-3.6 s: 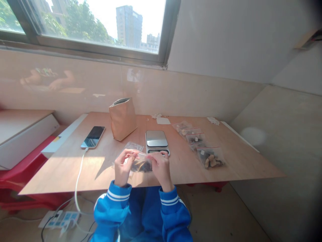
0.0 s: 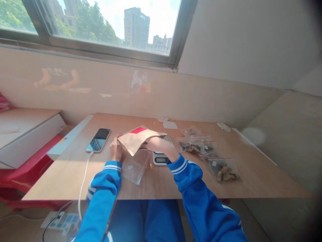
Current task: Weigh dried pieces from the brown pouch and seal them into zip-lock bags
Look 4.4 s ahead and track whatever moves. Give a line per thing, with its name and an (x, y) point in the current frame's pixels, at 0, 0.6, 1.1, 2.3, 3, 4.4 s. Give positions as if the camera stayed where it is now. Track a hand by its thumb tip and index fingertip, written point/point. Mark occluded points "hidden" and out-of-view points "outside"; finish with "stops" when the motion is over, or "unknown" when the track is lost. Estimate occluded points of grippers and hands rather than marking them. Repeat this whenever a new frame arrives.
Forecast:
brown paper pouch: (137, 138) (135, 133) (137, 130) (134, 126) stops
bunch of dark and tan dried pieces: hidden (146, 131) (170, 124) (160, 142) stops
left hand: (121, 142)/(123, 135) (124, 143)/(124, 136) (127, 141)/(126, 139) (129, 140)/(125, 142) stops
right hand: (137, 138)/(134, 135) (144, 127)/(142, 130) (172, 118)/(166, 119) (168, 147)/(166, 143) (169, 144)/(166, 139) (163, 148)/(163, 144)

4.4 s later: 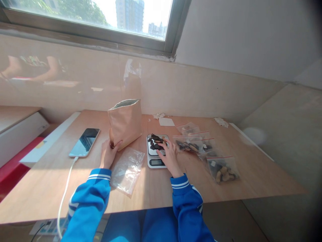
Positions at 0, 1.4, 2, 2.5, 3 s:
brown paper pouch: (125, 124) (136, 143) (135, 147) (140, 152) (138, 147)
left hand: (121, 142)/(116, 146) (109, 145)/(109, 137) (108, 144)/(103, 138) (113, 146)/(112, 139) (116, 144)/(117, 137)
right hand: (158, 149)/(158, 144) (165, 152)/(165, 148) (150, 166)/(143, 169) unknown

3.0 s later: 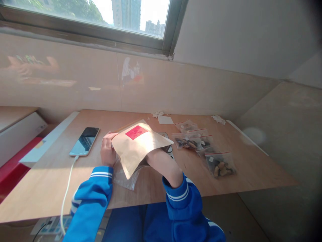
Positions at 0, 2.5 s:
right hand: (142, 150)/(128, 147) (176, 143)/(172, 141)

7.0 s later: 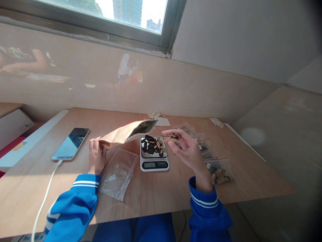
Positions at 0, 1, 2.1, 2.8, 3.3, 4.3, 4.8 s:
brown paper pouch: (127, 133) (112, 122) (109, 122) (112, 122) stops
clear zip-lock bag: (119, 175) (119, 175) (119, 175) (119, 175) (119, 168) (138, 165) (137, 150)
left hand: (105, 144)/(105, 137) (105, 141)/(98, 140) (109, 142)/(104, 142) (107, 146)/(91, 139) (128, 174)/(125, 182) (138, 165)/(138, 151) (121, 151)/(124, 151)
right hand: (168, 140)/(165, 132) (156, 136)/(159, 138) (175, 146)/(171, 150) (176, 146)/(171, 148) (173, 158)/(169, 164) (140, 161)/(144, 173) (156, 150)/(154, 143)

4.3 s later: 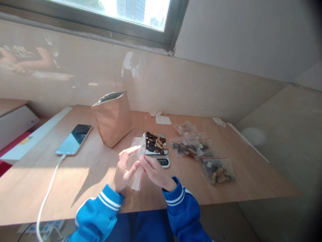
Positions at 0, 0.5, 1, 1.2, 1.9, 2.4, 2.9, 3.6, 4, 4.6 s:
clear zip-lock bag: (138, 161) (138, 147) (129, 151) (130, 151) (136, 156) (131, 152) stops
bunch of dark and tan dried pieces: (155, 143) (155, 143) (152, 140) (153, 140) (142, 138) (149, 137) (152, 138) (153, 137) (151, 136) (147, 137)
left hand: (138, 162)/(139, 148) (122, 148)/(125, 147) (119, 150)/(120, 149) (120, 149)/(121, 149) (127, 150)/(127, 149) (120, 147)/(122, 149) (121, 148)/(123, 149) (122, 146)/(123, 148) (123, 147)/(124, 148) (120, 146)/(121, 148)
right hand: (140, 157)/(144, 169) (157, 147)/(155, 141) (158, 146)/(158, 137) (159, 144)/(158, 139) (133, 141)/(133, 139) (155, 137)/(153, 132) (156, 143)/(157, 139) (163, 141)/(166, 140) (155, 138)/(158, 139) (144, 131)/(140, 128)

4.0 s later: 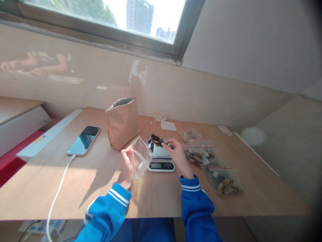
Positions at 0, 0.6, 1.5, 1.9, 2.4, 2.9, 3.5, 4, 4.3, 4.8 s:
clear zip-lock bag: (139, 157) (137, 156) (138, 156) (138, 160) (136, 158) (134, 157) (133, 156) (135, 156) (133, 156) (130, 155)
bunch of dark and tan dried pieces: (157, 142) (154, 142) (162, 139) (142, 142) (137, 147) (133, 152) (133, 153) (134, 153) (133, 152) (131, 152)
right hand: (162, 143)/(164, 144) (152, 137)/(148, 133) (159, 135)/(158, 136) (137, 138)/(137, 135) (136, 143)/(130, 144) (149, 146)/(147, 144) (163, 146)/(161, 142) (162, 139)/(162, 136) (141, 140)/(138, 134) (153, 151)/(148, 149)

